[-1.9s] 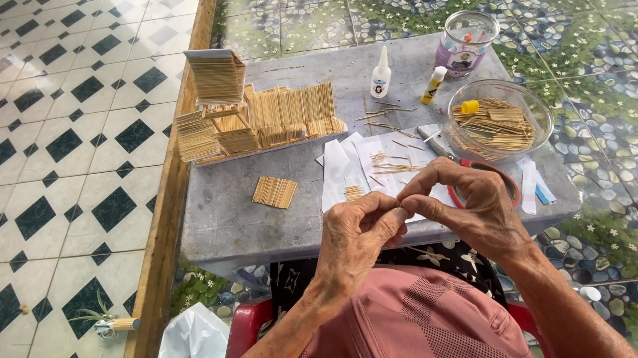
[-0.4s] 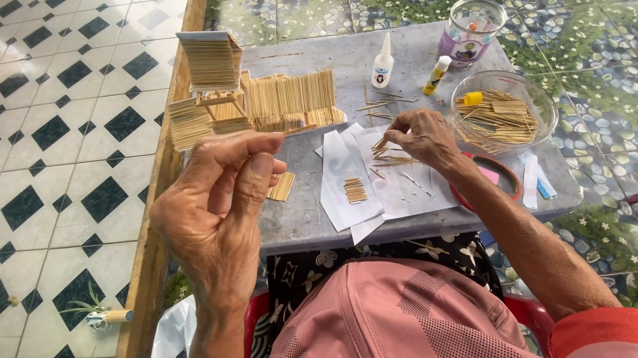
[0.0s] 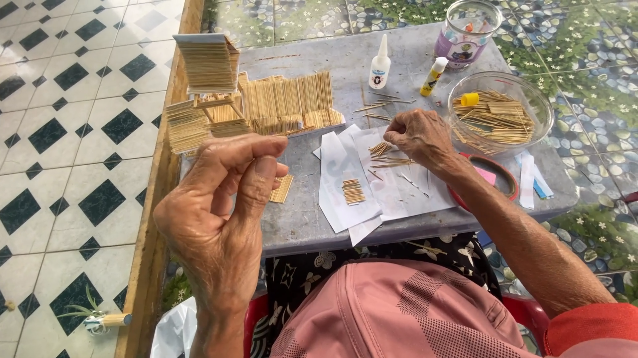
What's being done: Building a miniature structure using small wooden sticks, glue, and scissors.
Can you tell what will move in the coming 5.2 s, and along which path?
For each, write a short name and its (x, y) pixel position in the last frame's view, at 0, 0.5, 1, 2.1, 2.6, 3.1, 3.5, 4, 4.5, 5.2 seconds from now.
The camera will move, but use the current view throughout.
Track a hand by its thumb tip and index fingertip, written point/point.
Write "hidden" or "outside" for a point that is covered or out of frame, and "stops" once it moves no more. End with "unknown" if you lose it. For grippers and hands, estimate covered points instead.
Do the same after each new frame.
small bunch of short wooden sticks: hidden hidden hidden hidden hidden (377, 178) (344, 161) (350, 163) (372, 180) (389, 191)
left hand: (273, 156)/(277, 149) (276, 154)/(279, 147) (286, 157)/(291, 147) (278, 154)/(284, 150) (302, 161)/(307, 154) (379, 181)/(377, 179) (351, 164)/(352, 163) (357, 166)/(360, 166) (375, 180)/(375, 181) (391, 190)/(389, 191)
right hand: (388, 137)/(389, 137) (405, 161)/(406, 159) (431, 153)/(430, 151) (371, 191)/(379, 185) (375, 186)/(380, 185) (376, 185)/(379, 194) (404, 153)/(404, 150) (397, 147)/(412, 150) (409, 185)/(408, 194) (388, 215)/(374, 171)

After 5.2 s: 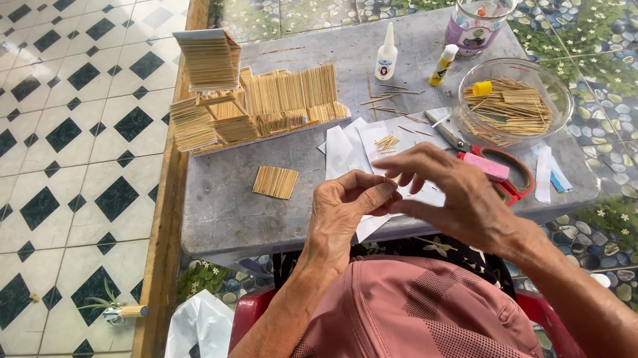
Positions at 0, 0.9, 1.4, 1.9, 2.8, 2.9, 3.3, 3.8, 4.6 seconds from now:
red-handled scissors: (474, 154) (474, 154) (474, 154) (474, 154) (474, 154) (474, 154) (474, 154) (479, 150) (492, 214)
pink sanding block: (485, 166) (485, 166) (485, 166) (485, 166) (531, 154) (546, 155) (564, 159) (559, 160) (559, 160)
small bunch of short wooden sticks: (392, 187) (392, 186) (393, 181) (399, 184) (399, 181) (396, 179) (394, 177) (403, 186) (417, 198)
left hand: (394, 186)/(392, 187) (396, 191)/(397, 191) (394, 190)/(395, 187) (401, 189)/(402, 187) (403, 189)/(404, 188) (400, 188)/(401, 186) (397, 186)/(399, 183) (407, 193)/(409, 190) (417, 204)/(419, 201)
right hand: (392, 211)/(376, 166) (397, 183)/(392, 180) (491, 158)/(490, 143) (518, 165)/(510, 155) (527, 166)/(527, 152) (540, 166)/(546, 154) (551, 165)/(569, 160) (480, 185)/(491, 155) (476, 255)/(489, 209)

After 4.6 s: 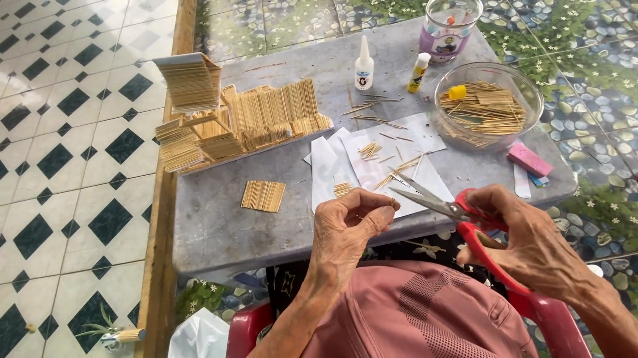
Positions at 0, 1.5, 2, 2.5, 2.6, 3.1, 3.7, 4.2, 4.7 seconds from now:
red-handled scissors: (466, 215) (460, 156) (449, 161) stops
pink sanding block: (529, 159) (529, 159) (539, 154) (486, 155) (446, 178) (399, 202) (401, 199) (459, 158) (458, 160)
right hand: (457, 255)/(467, 209) (455, 174)/(476, 171) (529, 156)/(535, 153) (492, 173)/(489, 151) (458, 193)/(450, 164) (411, 209)/(396, 186) (410, 208)/(399, 185) (464, 173)/(458, 148) (442, 189)/(433, 162)

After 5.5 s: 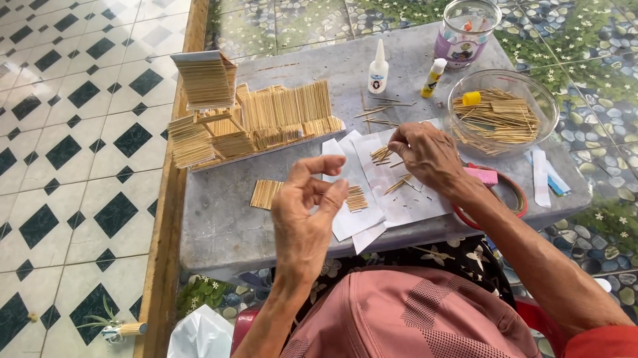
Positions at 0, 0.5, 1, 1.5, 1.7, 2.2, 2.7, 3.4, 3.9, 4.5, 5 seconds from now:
small bunch of short wooden sticks: hidden hidden hidden hidden hidden (372, 180) (365, 187) (371, 189) (372, 188) (372, 194) (374, 195)
left hand: (342, 181)/(342, 161) (334, 179)/(332, 164) (325, 177)/(322, 165) (327, 177)/(329, 169) (335, 179)/(335, 166) (371, 191)/(366, 179) (367, 191)/(362, 190) (370, 191)/(371, 186) (372, 189)/(370, 187) (365, 189)/(367, 186) (373, 192)/(373, 191)
right hand: (393, 144)/(396, 149) (387, 144)/(392, 147) (450, 111)/(453, 107) (400, 143)/(404, 137) (402, 132)/(414, 139) (375, 179)/(381, 184) (382, 182)/(383, 179) (418, 144)/(428, 150) (376, 193)/(379, 196) (384, 209)/(387, 190) (378, 213)/(368, 184)

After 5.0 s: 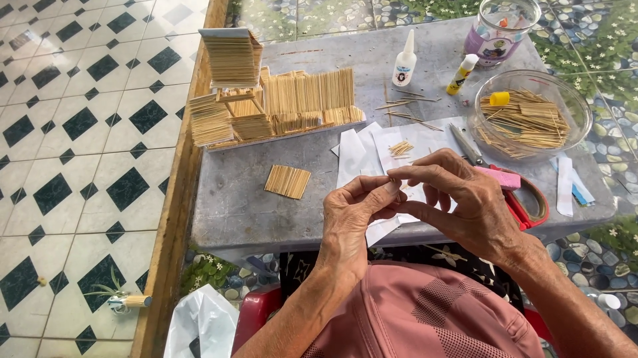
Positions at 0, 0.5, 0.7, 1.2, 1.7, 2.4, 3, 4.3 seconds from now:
red-handled scissors: (485, 168) (485, 168) (485, 168) (485, 168) (485, 168) (485, 168) (485, 168) (478, 222)
pink sanding block: (498, 178) (498, 178) (498, 178) (498, 178) (498, 178) (513, 172) (448, 205) (440, 205)
small bunch of short wooden sticks: (398, 186) (401, 187) (407, 190) (412, 198) (417, 191) (419, 192) (411, 186) (421, 198)
left hand: (398, 183)/(397, 183) (402, 188)/(399, 184) (411, 195)/(408, 193) (409, 188)/(415, 197) (418, 199)/(415, 196) (420, 200)/(417, 196) (414, 194)/(410, 188) (426, 204)/(421, 203)
right hand: (400, 205)/(393, 175) (404, 209)/(396, 174) (413, 191)/(403, 183) (420, 192)/(420, 187) (508, 177)/(501, 169) (500, 184)/(503, 164) (441, 216)/(438, 201) (469, 265)/(480, 219)

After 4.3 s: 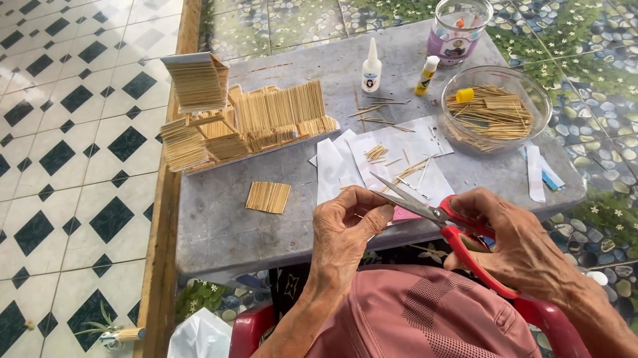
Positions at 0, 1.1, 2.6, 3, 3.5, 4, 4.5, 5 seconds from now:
red-handled scissors: (449, 221) (442, 234) (460, 169) stops
left hand: (395, 209)/(390, 208) (407, 221)/(405, 215) (369, 208)/(357, 156) (340, 180)/(335, 152) (343, 181)/(337, 159) (347, 183)/(346, 166) stops
right hand: (446, 263)/(453, 217) (432, 262)/(456, 236) (400, 169)/(399, 172) (382, 146)/(383, 148) (406, 111)/(405, 109) (512, 106)/(510, 106) (502, 117)/(498, 119) (510, 107)/(501, 111)

